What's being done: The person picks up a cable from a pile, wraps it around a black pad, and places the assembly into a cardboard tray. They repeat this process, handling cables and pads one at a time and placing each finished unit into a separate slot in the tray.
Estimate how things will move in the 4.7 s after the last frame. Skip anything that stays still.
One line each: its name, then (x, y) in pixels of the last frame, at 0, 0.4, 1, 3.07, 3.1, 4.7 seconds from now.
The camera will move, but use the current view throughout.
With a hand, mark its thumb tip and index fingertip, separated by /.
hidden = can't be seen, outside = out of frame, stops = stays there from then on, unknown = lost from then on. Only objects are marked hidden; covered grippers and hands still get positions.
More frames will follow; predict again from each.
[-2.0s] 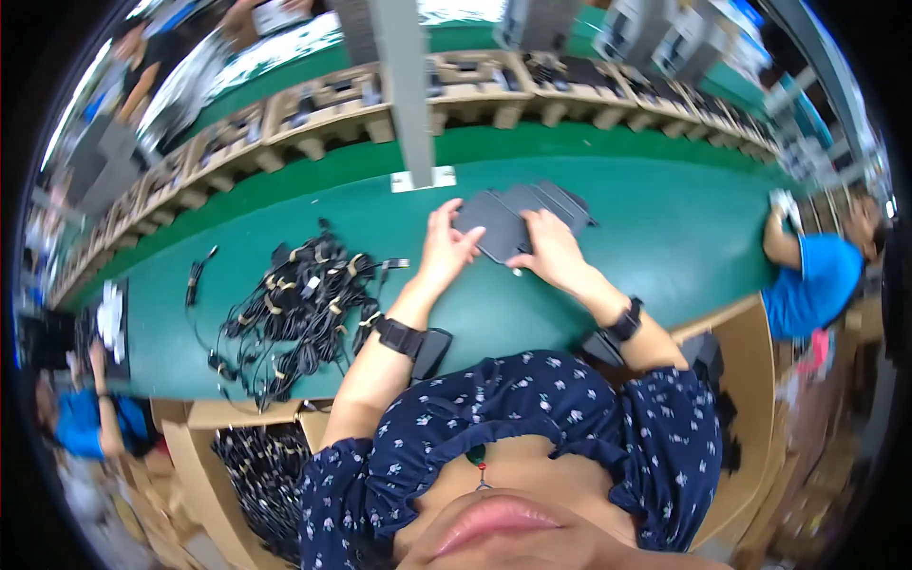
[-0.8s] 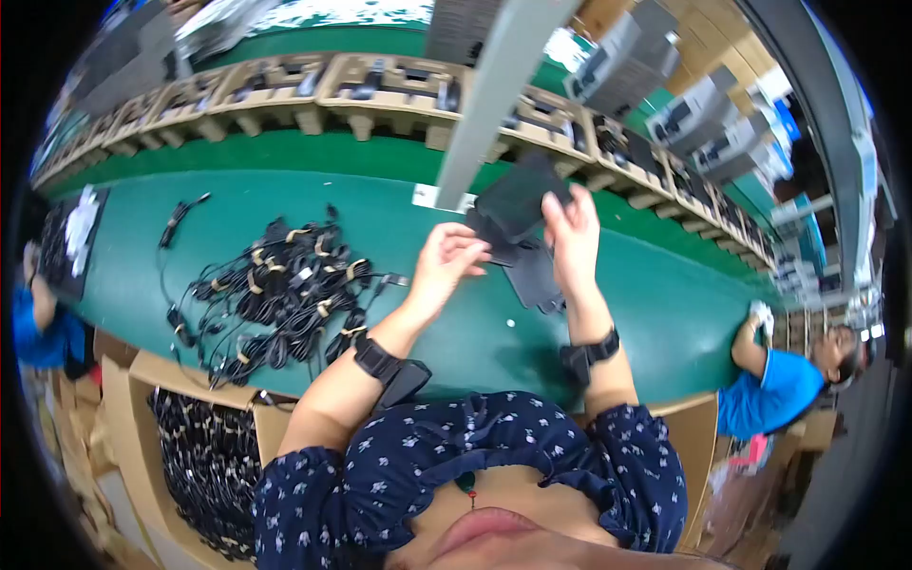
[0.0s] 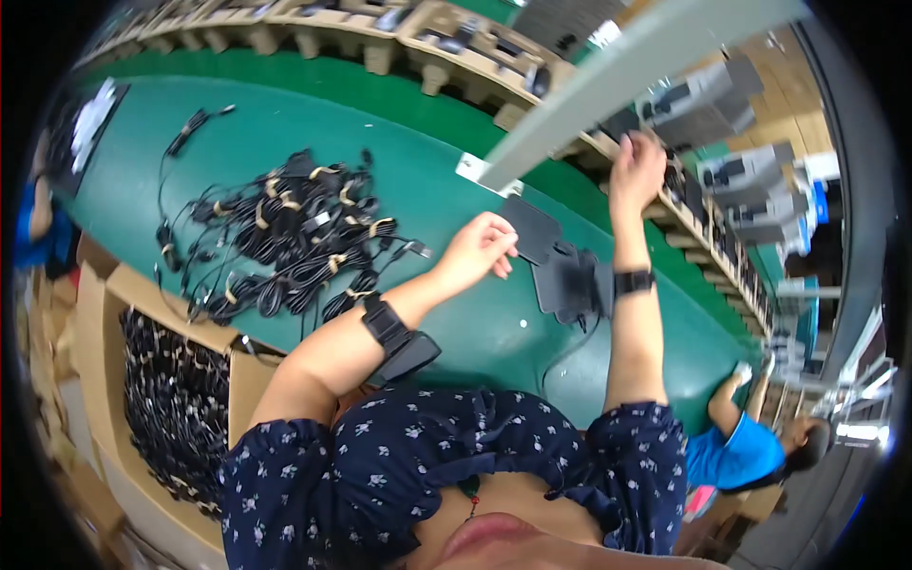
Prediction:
black rectangular pad: (621, 128) (672, 175) stops
coiled black cable: (342, 182) (342, 182) (578, 125) (620, 126) (616, 125) (659, 190)
left hand: (515, 238)/(512, 235) (511, 231)/(519, 229) (516, 225)/(517, 205) (489, 207)/(482, 203) (488, 207)/(482, 203) (473, 187)/(469, 179)
right hand: (624, 140)/(633, 136) (331, 178)/(341, 150) (578, 158)/(597, 138) (637, 106)/(635, 100) (634, 106)/(632, 101) (513, 215)/(536, 184)

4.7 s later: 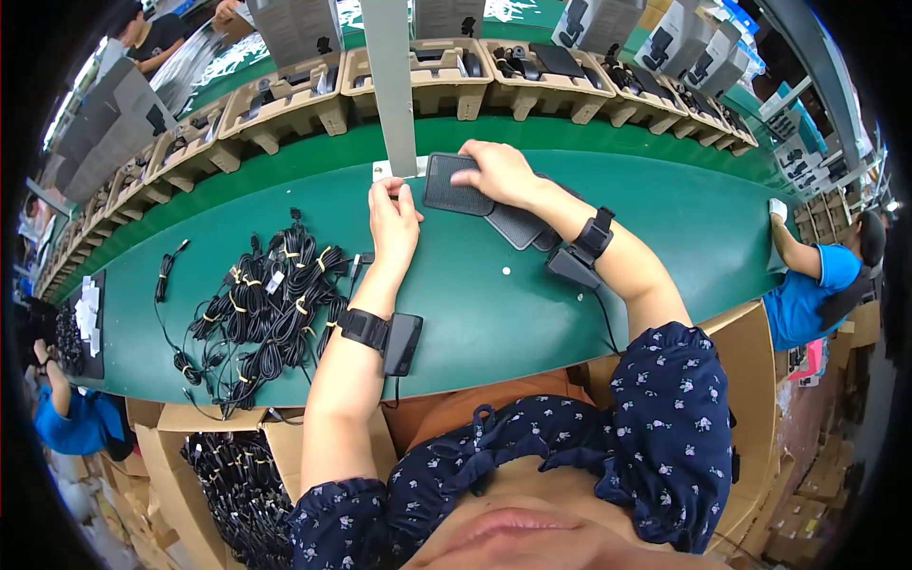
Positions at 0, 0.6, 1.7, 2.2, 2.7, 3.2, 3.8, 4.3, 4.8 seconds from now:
black rectangular pad: (459, 185) (447, 25) (459, 49) (462, 56) stops
coiled black cable: hidden (298, 248) (298, 248) (298, 248) (290, 252) (338, 184) (452, 134) (456, 155) (442, 210)
left hand: (407, 188)/(402, 184) (420, 193)/(415, 190) (420, 199)/(421, 194) (421, 190)/(416, 183) (422, 206)/(419, 198) (426, 211)/(420, 194) (410, 191)/(384, 161) (459, 211)/(467, 193) (425, 194)/(454, 204)
right hand: (457, 190)/(463, 152) (462, 18)/(471, 12) (448, 48)/(446, 33) (359, 217)/(334, 209) (313, 279)/(318, 260) (345, 198)/(355, 179) (454, 141)/(452, 137) (450, 153)/(445, 149) (429, 184)/(423, 161)

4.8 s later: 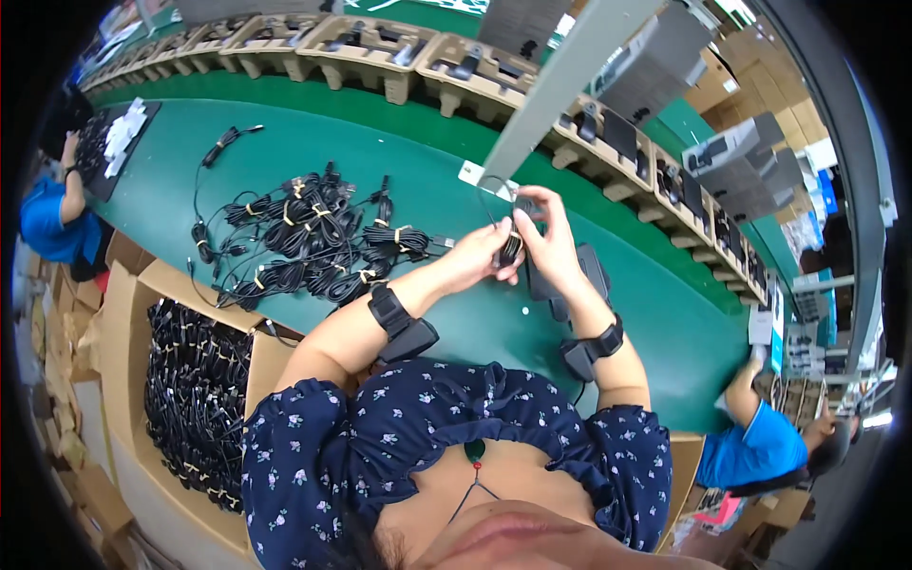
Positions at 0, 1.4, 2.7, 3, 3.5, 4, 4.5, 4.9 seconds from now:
black rectangular pad: (542, 281) (542, 281) (542, 281) (542, 281) (542, 281) (528, 266) (512, 207) (503, 249)
coiled black cable: (513, 239) hidden (589, 120) (589, 118) (620, 146) stops
left hand: (509, 219)/(526, 241) (516, 244)/(517, 241) (496, 248)/(502, 244) (497, 237)/(501, 232) (495, 238)/(500, 234) (501, 237)/(501, 226) (496, 230)/(496, 234) (486, 236)/(482, 236)
right hand: (518, 214)/(524, 192) (577, 100)/(590, 101) (584, 118)/(594, 119) (585, 117)/(594, 112) (533, 182)/(547, 160) (530, 246)/(543, 225) (540, 205)/(548, 183) (510, 238)/(512, 228)

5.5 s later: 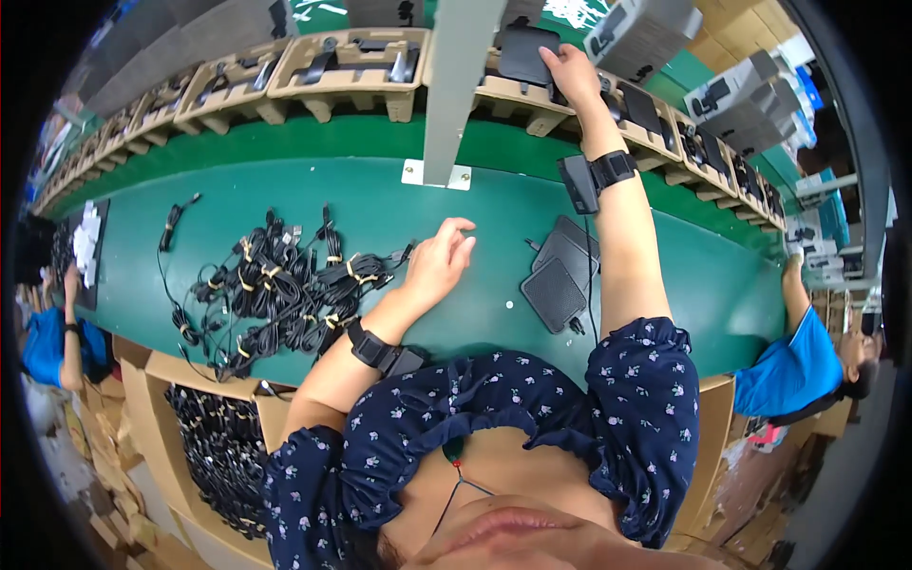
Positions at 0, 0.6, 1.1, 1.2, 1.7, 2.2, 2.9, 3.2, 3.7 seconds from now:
black rectangular pad: (527, 54) (540, 73) stops
coiled black cable: (359, 269) (361, 273) (414, 183) (455, 164) (498, 231) (470, 290) (528, 39) (496, 68) hidden
left hand: (474, 242)/(473, 227) (492, 239)/(490, 229) (493, 232)/(495, 230) (497, 238)/(502, 231) (482, 221)/(490, 198) (495, 250)/(497, 270) (477, 236)/(483, 227) (481, 240)/(486, 232) (483, 239)/(489, 231)
right hand: (544, 54)/(565, 53) (359, 260)/(358, 239) (424, 178)/(424, 176) (463, 161)/(462, 160) (508, 219)/(501, 212) (484, 288)/(470, 242) (538, 45)/(545, 38) (501, 49)/(503, 48) (498, 44)/(512, 49)

